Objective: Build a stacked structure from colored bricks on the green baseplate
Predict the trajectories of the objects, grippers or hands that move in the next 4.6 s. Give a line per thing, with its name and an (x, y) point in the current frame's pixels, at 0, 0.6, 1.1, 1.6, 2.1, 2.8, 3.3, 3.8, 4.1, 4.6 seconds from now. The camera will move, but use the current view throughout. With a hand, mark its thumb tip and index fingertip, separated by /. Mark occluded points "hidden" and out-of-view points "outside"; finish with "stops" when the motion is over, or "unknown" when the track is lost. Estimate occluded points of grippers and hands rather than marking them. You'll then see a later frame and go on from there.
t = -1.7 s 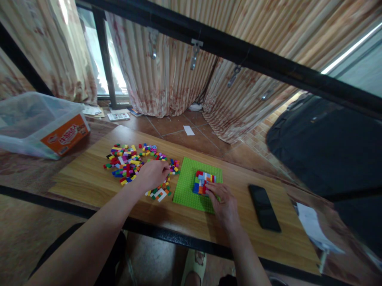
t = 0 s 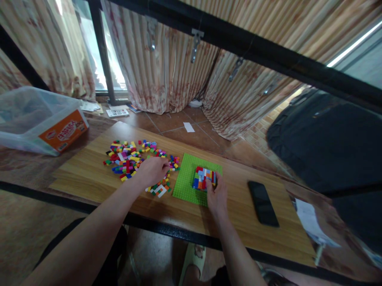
white brick: (162, 192) (162, 192) (162, 192) (167, 184) (177, 178) (178, 181) (178, 182) (172, 182) stops
white brick: (158, 188) (158, 188) (158, 188) (163, 181) (178, 172) (180, 173) (181, 176) (174, 168) (181, 172) (180, 172)
left hand: (168, 167)/(167, 171) (162, 163)/(162, 169) (160, 163)/(160, 169) (167, 166)/(166, 172) (179, 175)/(177, 179) (183, 175)/(179, 181) (182, 175)/(178, 181) (174, 172)/(172, 175) (181, 175)/(180, 177) (181, 175)/(180, 176)
right hand: (209, 179)/(215, 172) (207, 180)/(204, 173) (157, 197)/(161, 183) (164, 188)/(167, 180) (179, 176)/(179, 176) (181, 177)/(179, 181) (181, 178)/(178, 181) (178, 177)/(177, 174) (180, 174)/(179, 174) (181, 173)/(181, 175)

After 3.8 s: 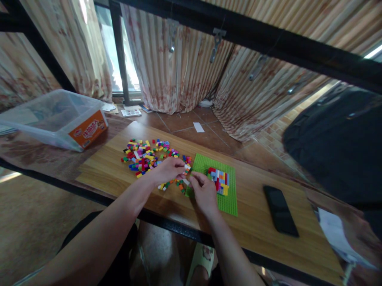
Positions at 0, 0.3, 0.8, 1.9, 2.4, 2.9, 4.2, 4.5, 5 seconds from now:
white brick: (187, 167) (194, 171) (193, 171) (186, 163) (180, 161) (179, 160) (227, 180) (226, 187) (224, 185)
left hand: (187, 171)/(186, 174) (194, 175)/(193, 177) (194, 174)/(193, 176) (186, 167)/(185, 169) (178, 163)/(180, 167) (177, 163)/(182, 164) (197, 177)/(199, 179) stops
right hand: (190, 177)/(189, 173) (193, 173)/(192, 173) (195, 173)/(193, 174) (189, 176)/(187, 176) (194, 172)/(193, 160) (186, 173)/(183, 162) (229, 183)/(225, 180) (229, 190)/(225, 188) (225, 188)/(225, 187)

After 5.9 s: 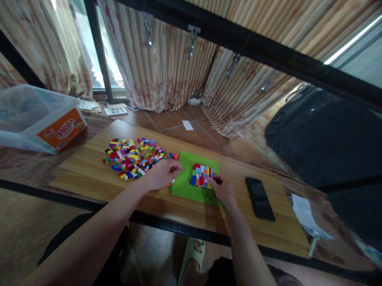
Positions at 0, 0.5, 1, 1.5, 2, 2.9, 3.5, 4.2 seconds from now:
white brick: (171, 179) (171, 179) (170, 178) (170, 180) (170, 178) (171, 180) (182, 176) (199, 170)
left hand: (178, 172)/(182, 175) (167, 166)/(173, 168) (164, 163)/(168, 165) (144, 151)/(151, 153) (122, 156)/(131, 156) (105, 157)/(113, 156) (138, 145)/(141, 145) (182, 176)/(187, 171)
right hand: (207, 176)/(209, 179) (219, 170)/(215, 173) (174, 181)/(171, 179) (173, 180)/(171, 181) (172, 179)/(171, 180) (174, 180)/(170, 179) (184, 179)/(181, 176) (204, 172)/(201, 170)

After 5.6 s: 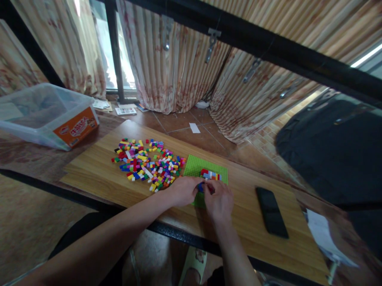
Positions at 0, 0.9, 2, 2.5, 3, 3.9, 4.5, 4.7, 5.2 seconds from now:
light blue long brick: hidden hidden hidden hidden hidden hidden hidden (126, 153) (161, 176)
left hand: (197, 188)/(205, 183) (196, 192)/(204, 184) (180, 169)/(185, 166) (164, 156)/(169, 154) (134, 149)/(140, 149) (121, 164)/(127, 162) (119, 161)/(121, 160) (124, 153)/(125, 152) (163, 172)/(163, 173)
right hand: (206, 184)/(204, 185) (210, 181)/(210, 175) (239, 176)/(238, 171) (198, 183)/(194, 181) (164, 192)/(158, 187) (169, 189)/(165, 185) (174, 187)/(170, 183) (175, 187)/(171, 182) (168, 188)/(168, 175)

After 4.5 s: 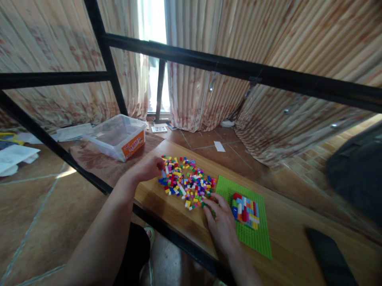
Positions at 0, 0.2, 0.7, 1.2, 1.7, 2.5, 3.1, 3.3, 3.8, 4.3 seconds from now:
light blue long brick: hidden (167, 168) (196, 193) (212, 202) (233, 206) (236, 208) stops
left hand: (162, 174)/(163, 173) (166, 167)/(166, 166) (201, 190)/(200, 190) (218, 200)/(218, 198) (230, 205)/(235, 200) (231, 211)/(237, 211) (229, 210)/(235, 210) (222, 199)/(229, 198) (177, 163)/(181, 160) (164, 168)/(169, 165)
right hand: (207, 207)/(202, 201) (209, 207)/(203, 201) (203, 207)/(203, 194) (214, 211)/(212, 197) (236, 215)/(234, 206) (239, 215)/(235, 207) (241, 221)/(235, 208) (245, 218)/(239, 206) (262, 210)/(257, 205) (248, 210)/(244, 206)

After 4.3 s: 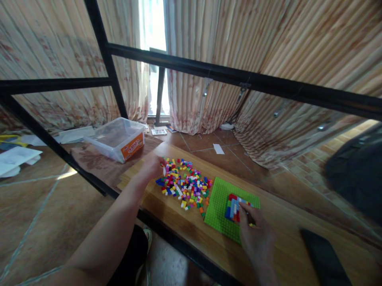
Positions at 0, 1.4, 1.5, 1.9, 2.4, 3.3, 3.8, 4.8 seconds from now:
yellow brick: hidden (235, 208) (237, 209) (243, 213) (239, 212) stops
left hand: (162, 169)/(166, 167) (237, 208)/(236, 200) (239, 210)/(238, 202) (228, 208)/(229, 203) (230, 216)/(231, 215) (229, 217)/(232, 217) (229, 217)/(231, 217) (216, 197)/(217, 196)
right hand: (242, 210)/(238, 206) (228, 214)/(229, 200) (231, 215)/(231, 203) (239, 217)/(239, 207) (236, 216)/(236, 206) (236, 218)/(235, 206) (246, 207)/(251, 199) (247, 207)/(249, 199)

